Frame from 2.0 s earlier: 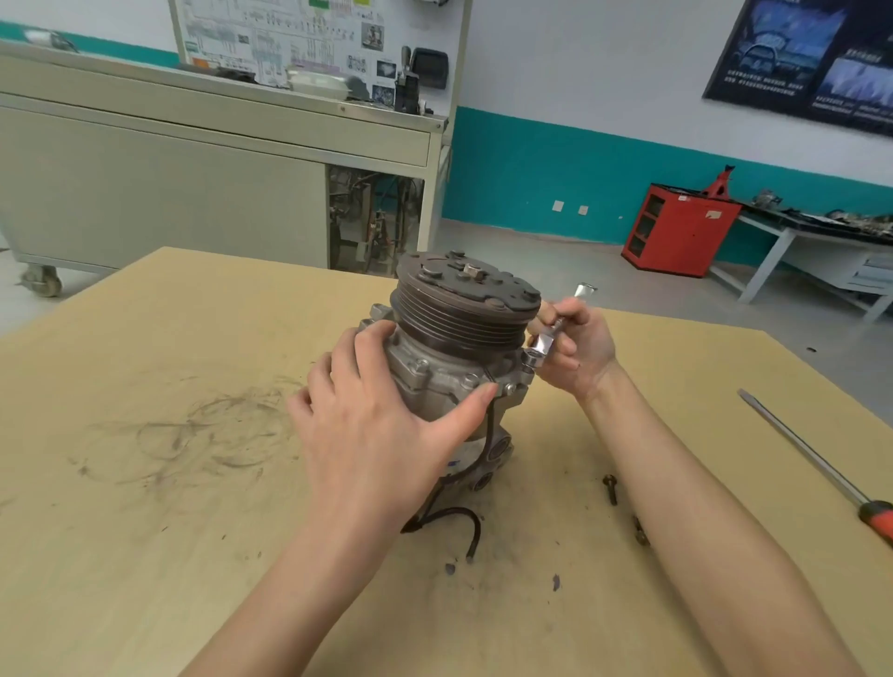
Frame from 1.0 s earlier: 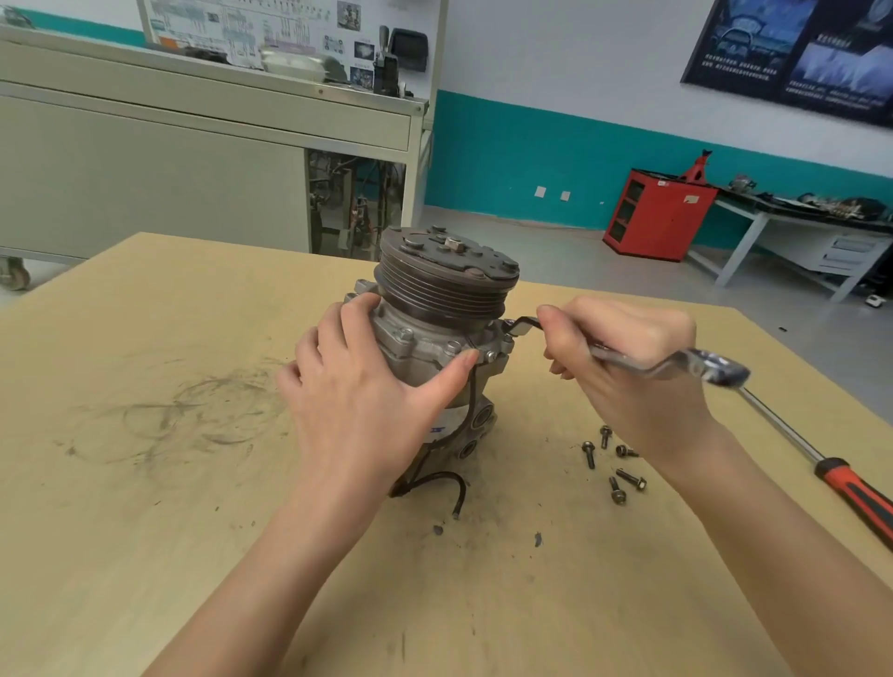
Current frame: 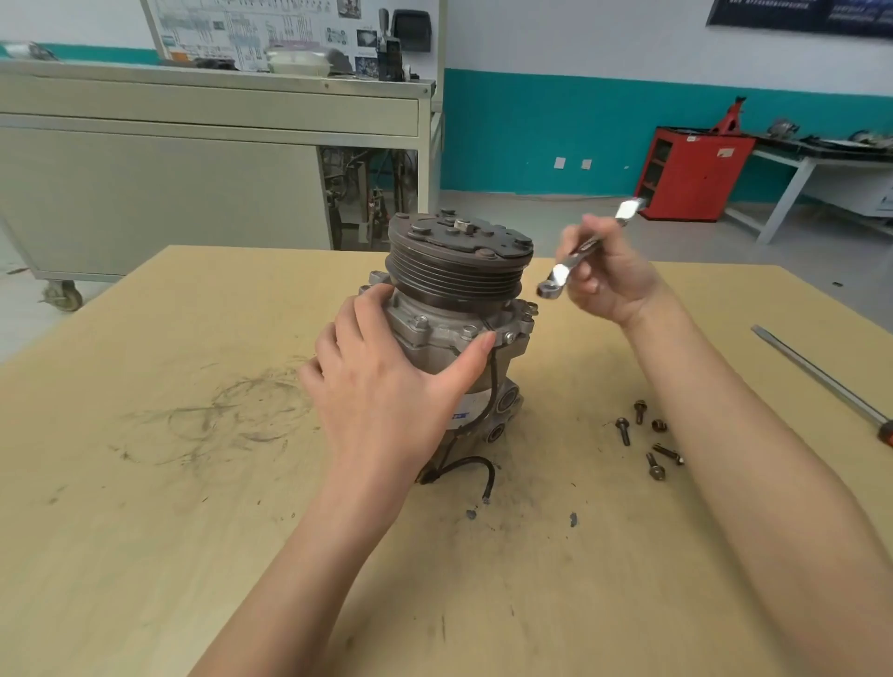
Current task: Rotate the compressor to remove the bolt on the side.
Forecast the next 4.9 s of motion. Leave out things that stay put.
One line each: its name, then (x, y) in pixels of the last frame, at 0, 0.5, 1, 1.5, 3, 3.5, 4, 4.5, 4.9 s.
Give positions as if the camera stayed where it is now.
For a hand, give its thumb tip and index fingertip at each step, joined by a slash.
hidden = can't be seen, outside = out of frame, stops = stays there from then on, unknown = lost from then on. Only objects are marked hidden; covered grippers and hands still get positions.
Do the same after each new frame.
gray metal compressor with pulley: (452, 329) (450, 330) (451, 329) (454, 331) (454, 330) (452, 331) (451, 335) (444, 346) (438, 348)
silver offset ring wrench: (589, 247) (634, 269) (653, 284) (612, 242) (589, 243) (589, 296) (691, 243) (666, 393) (639, 334)
short dark flange bolt: (532, 309) (528, 307) (529, 306) (532, 308) (531, 303) (531, 312) (623, 284) (639, 436) (636, 447)
left hand: (495, 334)/(391, 285) (488, 332)/(390, 285) (491, 337)/(390, 287) (490, 336)/(389, 285) (493, 332)/(390, 285) (488, 335)/(388, 287) (489, 333)/(389, 289) (433, 356)/(400, 232) (444, 359)/(408, 273)
right hand: (563, 212)/(560, 245) (557, 239)/(558, 296) (600, 268)/(580, 282) (581, 208)/(571, 241) (569, 188)/(550, 229) (529, 306)/(540, 310) (615, 261)/(625, 272) (622, 402)/(648, 415) (593, 304)/(569, 330)

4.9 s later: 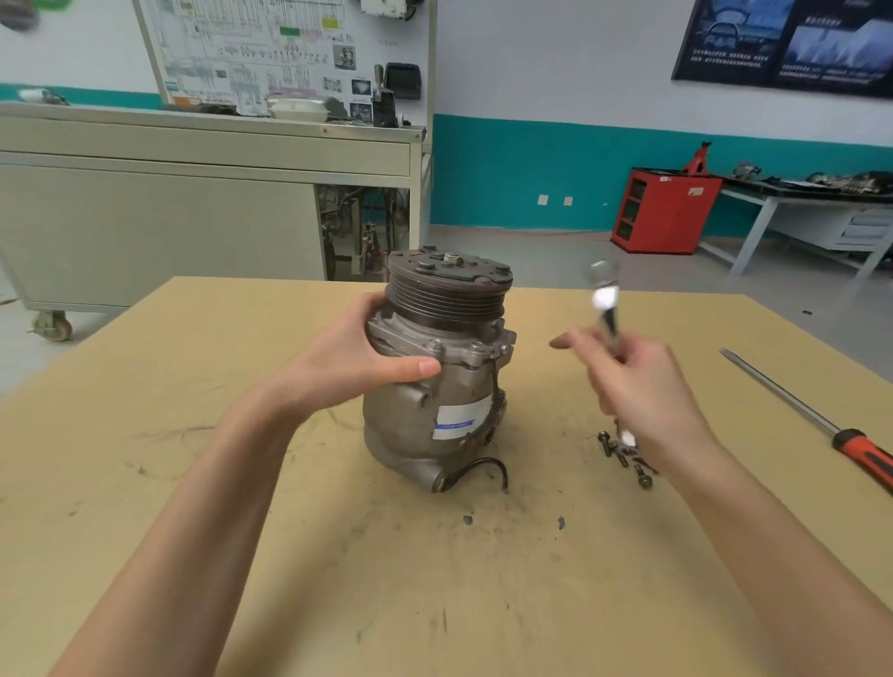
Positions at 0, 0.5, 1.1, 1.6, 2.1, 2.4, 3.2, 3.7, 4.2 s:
silver offset ring wrench: (614, 352) (685, 304) (614, 339) (582, 389) (530, 335) (623, 320) (557, 321) (566, 343) (563, 344)
left hand: (446, 374)/(411, 301) (454, 355)/(363, 283) (437, 347)/(371, 277) stops
right hand: (573, 326)/(555, 350) (706, 240)/(607, 308) (564, 332)/(539, 328) (556, 374)/(540, 371) (507, 323)/(489, 331) (600, 280)/(549, 303) (489, 302)/(486, 327) (544, 295)/(514, 334) (512, 302)/(503, 321)

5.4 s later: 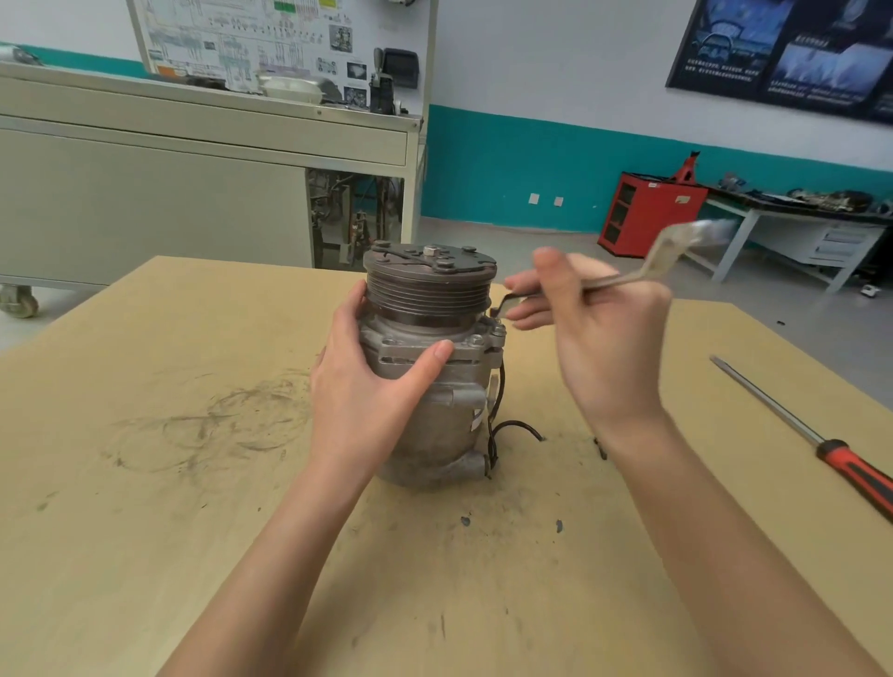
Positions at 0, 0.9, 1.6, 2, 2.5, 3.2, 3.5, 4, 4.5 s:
silver offset ring wrench: (593, 283) (616, 344) (618, 247) (563, 316) (550, 303) (580, 310) (561, 375) (537, 287) (597, 272)
right hand: (542, 247)/(509, 290) (583, 291)/(529, 322) (620, 224)/(565, 251) (531, 300)/(505, 296) (544, 287)/(551, 296) (537, 285)/(515, 294) (527, 341)/(515, 333) (529, 269)/(527, 283) (543, 258)/(521, 275)

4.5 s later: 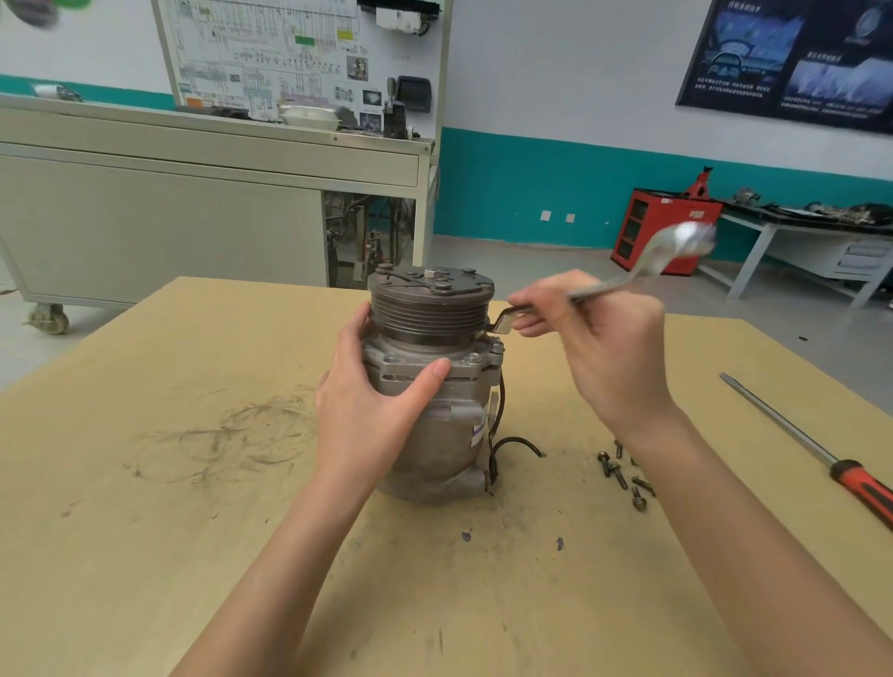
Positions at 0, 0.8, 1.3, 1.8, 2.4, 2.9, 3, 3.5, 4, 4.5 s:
silver offset ring wrench: (586, 293) (508, 311) (592, 300) (612, 333) (611, 268) (581, 374) (604, 361) (544, 304) (567, 337) (552, 308)
right hand: (533, 280)/(515, 296) (499, 285)/(490, 296) (540, 283)/(520, 304) (580, 303)/(549, 324) (573, 248)/(544, 283) (542, 337)/(516, 336) (563, 321)/(537, 338) (539, 282)/(529, 297) (517, 314)/(515, 318) (545, 288)/(536, 305)

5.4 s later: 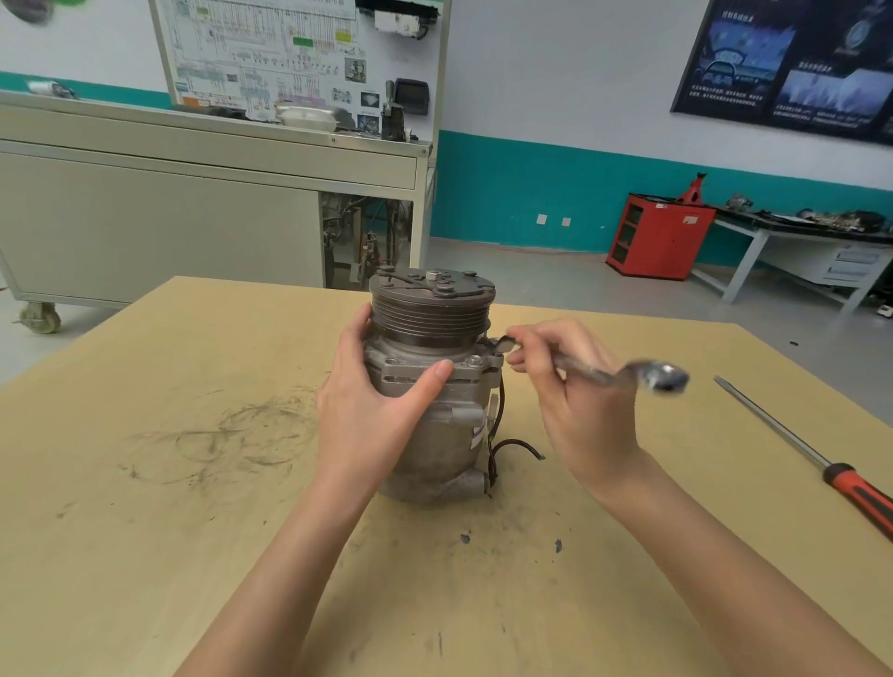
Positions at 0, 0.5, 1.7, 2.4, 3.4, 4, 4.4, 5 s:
silver offset ring wrench: (572, 364) (530, 313) (565, 318) (601, 280) (619, 354) (552, 293) (524, 296) (564, 310)
right hand: (529, 328)/(518, 336) (520, 293)/(519, 308) (550, 302)/(537, 318) (563, 257)/(534, 296) (587, 319)/(548, 332) (551, 266)/(536, 289) (477, 295)/(498, 315) (554, 292)/(535, 310)

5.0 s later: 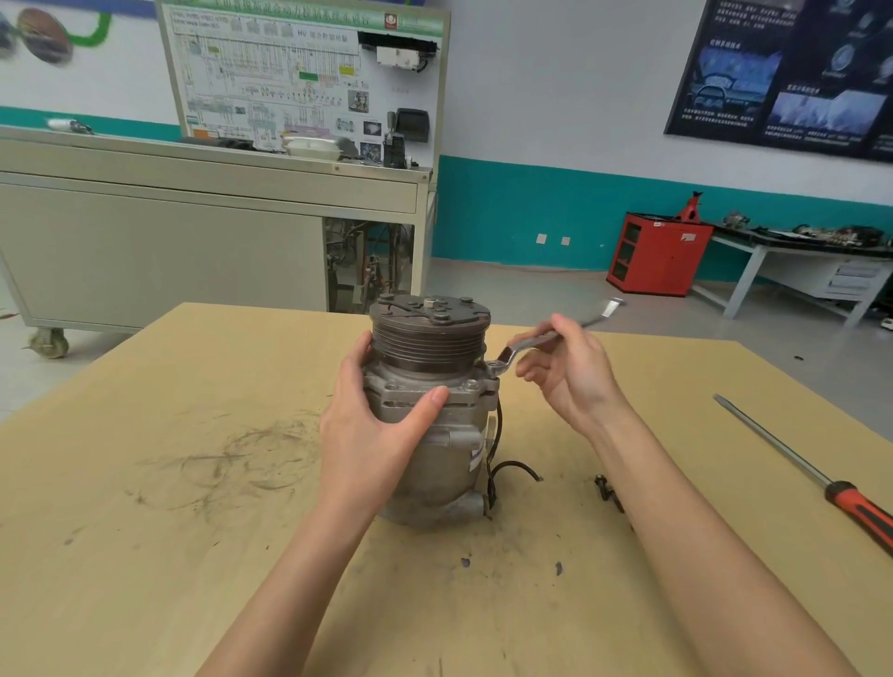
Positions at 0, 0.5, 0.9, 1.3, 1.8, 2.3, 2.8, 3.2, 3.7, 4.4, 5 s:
silver offset ring wrench: (557, 334) (578, 276) (511, 353) (517, 394) (558, 342) (556, 293) (498, 335) (473, 401) (548, 388) (502, 322) (502, 350)
right hand: (547, 316)/(528, 334) (569, 244)/(533, 290) (485, 344)/(490, 343) (489, 380)/(490, 368) (556, 328)/(551, 331) (571, 253)/(527, 289) (454, 336)/(475, 341) (442, 385)/(469, 382) (507, 357)/(489, 368) (490, 298)/(473, 299) (463, 346)/(479, 353)

